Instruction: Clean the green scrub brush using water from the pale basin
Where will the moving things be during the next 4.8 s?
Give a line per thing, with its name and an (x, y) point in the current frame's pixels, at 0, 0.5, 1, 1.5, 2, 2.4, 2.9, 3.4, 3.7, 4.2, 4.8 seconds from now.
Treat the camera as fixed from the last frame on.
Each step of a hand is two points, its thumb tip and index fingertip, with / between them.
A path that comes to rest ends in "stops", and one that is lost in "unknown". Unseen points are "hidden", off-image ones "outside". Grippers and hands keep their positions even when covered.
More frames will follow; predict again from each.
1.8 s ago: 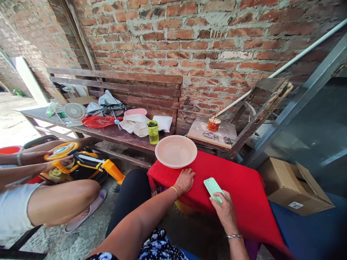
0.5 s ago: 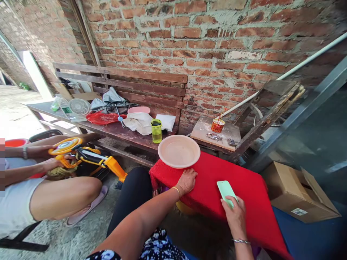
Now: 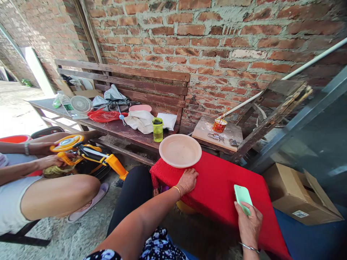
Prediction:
light green scrub brush: (243, 199) (241, 198) (224, 194) (224, 193) (222, 193) (221, 194) (221, 194) (225, 195) stops
right hand: (238, 200)/(240, 203) (236, 200)/(239, 202) (220, 199)/(222, 199) (222, 198)/(223, 198) (220, 198)/(221, 199) stops

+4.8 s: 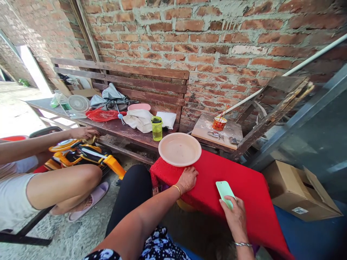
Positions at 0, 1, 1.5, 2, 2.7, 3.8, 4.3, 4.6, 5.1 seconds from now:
light green scrub brush: (226, 194) (256, 205) (248, 201) (249, 201) (251, 202) (221, 194) (231, 195) (219, 194) (218, 193)
right hand: (221, 198)/(224, 198) (247, 205)/(250, 209) (238, 203)/(241, 205) unknown

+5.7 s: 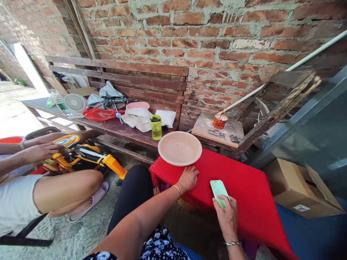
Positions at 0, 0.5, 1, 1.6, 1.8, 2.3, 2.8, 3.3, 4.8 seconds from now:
light green scrub brush: (220, 193) (228, 194) (224, 194) (246, 200) (223, 193) (248, 200) (260, 206) (240, 197) (229, 194)
right hand: (214, 197)/(217, 197) (222, 199)/(225, 199) (217, 200)/(221, 197) (238, 202)/(241, 204) (219, 199)/(222, 198) (240, 202)/(243, 205) (249, 203)/(251, 208) (232, 201)/(234, 201) (223, 200)/(226, 199)

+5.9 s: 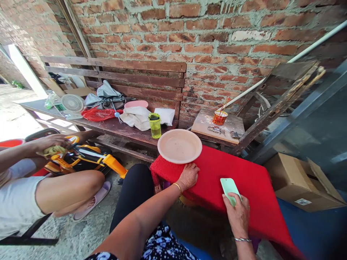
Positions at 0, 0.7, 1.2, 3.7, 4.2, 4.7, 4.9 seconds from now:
light green scrub brush: (230, 190) (231, 191) (233, 190) (260, 192) (231, 173) (214, 170) (242, 176)
right hand: (224, 196)/(227, 195) (224, 195)/(228, 194) (228, 195)/(232, 195) (252, 195)/(256, 194) (229, 180)/(230, 178) (213, 175)/(214, 174) (238, 181)/(241, 182)

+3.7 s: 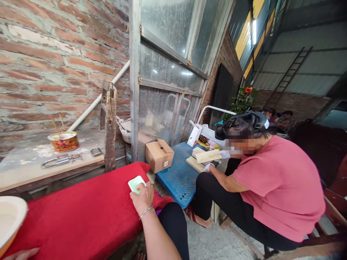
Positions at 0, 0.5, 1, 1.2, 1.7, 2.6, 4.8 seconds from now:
light green scrub brush: (137, 185) (106, 194) (80, 213) (122, 185) (72, 220) (110, 187) hidden
right hand: (132, 193)/(136, 190) (105, 205)/(108, 200) (79, 223)/(83, 218) (119, 193)/(124, 190) (73, 229)/(75, 222) (106, 198)/(110, 193) unknown

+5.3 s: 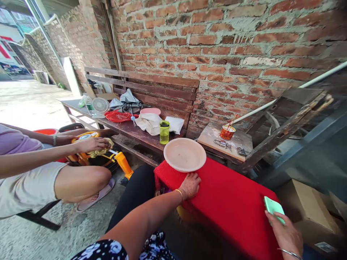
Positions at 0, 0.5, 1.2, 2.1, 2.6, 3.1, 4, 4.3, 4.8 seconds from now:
light green scrub brush: (274, 209) (266, 202) (234, 189) (218, 186) (258, 201) (249, 198) (238, 200) (234, 201) (264, 212)
right hand: (264, 207)/(268, 213) (254, 202)/(257, 203) (231, 194)/(232, 193) (215, 192)/(216, 189) (253, 203)/(255, 207) (245, 202)/(247, 204) unknown

